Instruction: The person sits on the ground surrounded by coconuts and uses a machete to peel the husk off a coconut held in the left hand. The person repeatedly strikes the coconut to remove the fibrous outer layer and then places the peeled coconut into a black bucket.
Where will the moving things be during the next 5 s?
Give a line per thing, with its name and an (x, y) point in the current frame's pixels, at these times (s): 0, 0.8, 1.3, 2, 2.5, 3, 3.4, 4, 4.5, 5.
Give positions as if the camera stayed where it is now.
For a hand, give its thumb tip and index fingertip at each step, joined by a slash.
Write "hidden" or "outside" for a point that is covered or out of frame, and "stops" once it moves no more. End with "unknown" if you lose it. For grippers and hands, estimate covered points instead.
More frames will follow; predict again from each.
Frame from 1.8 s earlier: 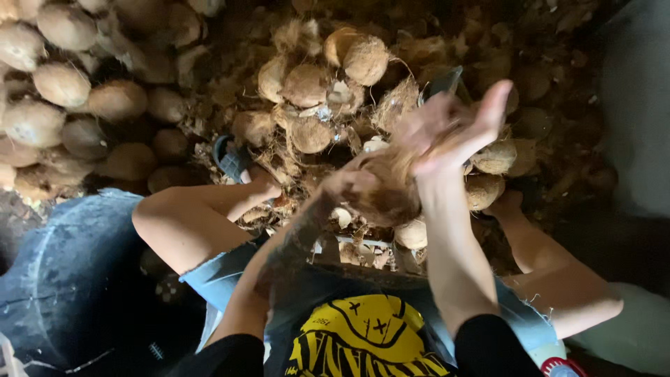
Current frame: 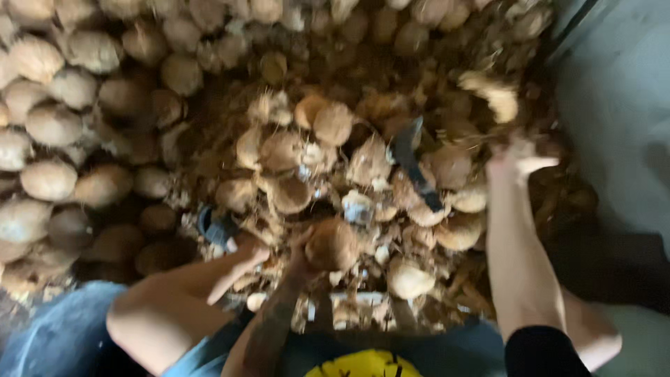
brown coconut: (332, 245) (329, 233) (314, 235) (316, 244) (317, 241) (309, 238) (315, 239) (323, 242) (314, 238) (316, 247)
machete with a black handle: (412, 164) (416, 151) (396, 258) (376, 311) (338, 300) outside (343, 306) (380, 351) (342, 298) (367, 273)
left hand: (314, 230)/(337, 235) (307, 210)/(331, 212) (284, 221)/(310, 217) (302, 227)/(315, 227) (301, 225)/(314, 223) (289, 225)/(303, 221) (295, 221)/(314, 219) (300, 226)/(325, 225) (296, 223)/(315, 222) (288, 232)/(321, 233)
right hand: (502, 151)/(535, 123) (401, 190)/(421, 186) (371, 285)/(375, 289) (356, 338)/(362, 348) (346, 327)/(358, 316) (367, 349)/(373, 364) (350, 329)/(353, 338) outside/(371, 376) (358, 340)/(367, 340) (369, 309)/(372, 301)

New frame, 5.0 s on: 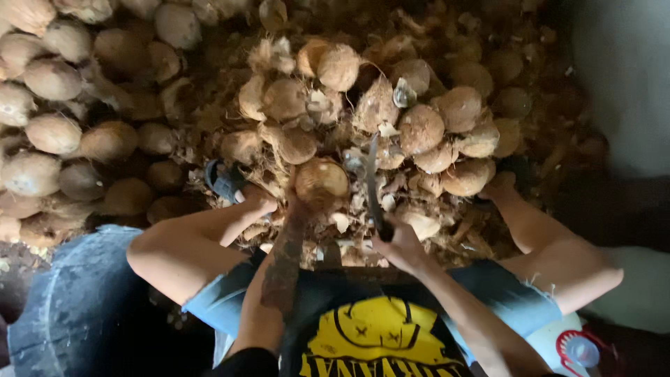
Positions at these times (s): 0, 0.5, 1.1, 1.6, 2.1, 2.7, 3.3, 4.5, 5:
brown coconut: (321, 185) (315, 180) (317, 178) (320, 182) (325, 184) (318, 179) (316, 174) (309, 175) (317, 181)
machete with a black handle: (373, 192) (367, 218) (368, 205) (356, 209) (437, 260) (369, 219) (369, 226) (387, 211) (375, 230)
left hand: (293, 170)/(325, 172) (295, 159)/(312, 158) (295, 162)/(317, 159) (295, 160)/(313, 164) (311, 169)/(322, 174) (298, 164)/(315, 156) (294, 168)/(307, 160) (282, 164)/(309, 161) (300, 168)/(319, 173)
right hand: (373, 245)/(376, 238) (364, 260)/(370, 255) (373, 260)/(373, 251) (367, 257)/(370, 254) (365, 257)/(366, 255) (370, 254)/(374, 250) (365, 250)/(375, 251) (384, 252)/(385, 255) (369, 257)/(380, 251)

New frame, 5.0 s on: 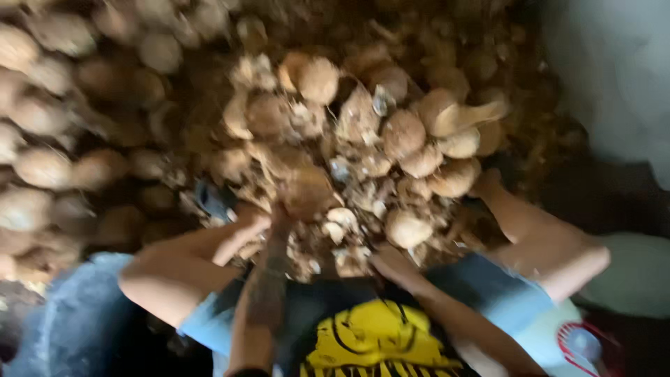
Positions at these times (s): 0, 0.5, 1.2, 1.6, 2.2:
machete with a black handle: (367, 236) (355, 214) (357, 205) (361, 224) (364, 210)
left hand: (287, 182)/(307, 185) (281, 179)/(300, 189) (280, 176)/(299, 180) (287, 178)/(304, 174) (272, 166)/(298, 162)
right hand: (363, 263)/(375, 256) (363, 254)/(366, 249) (366, 254)/(380, 271) (365, 265)/(372, 262) (366, 256)/(365, 255)

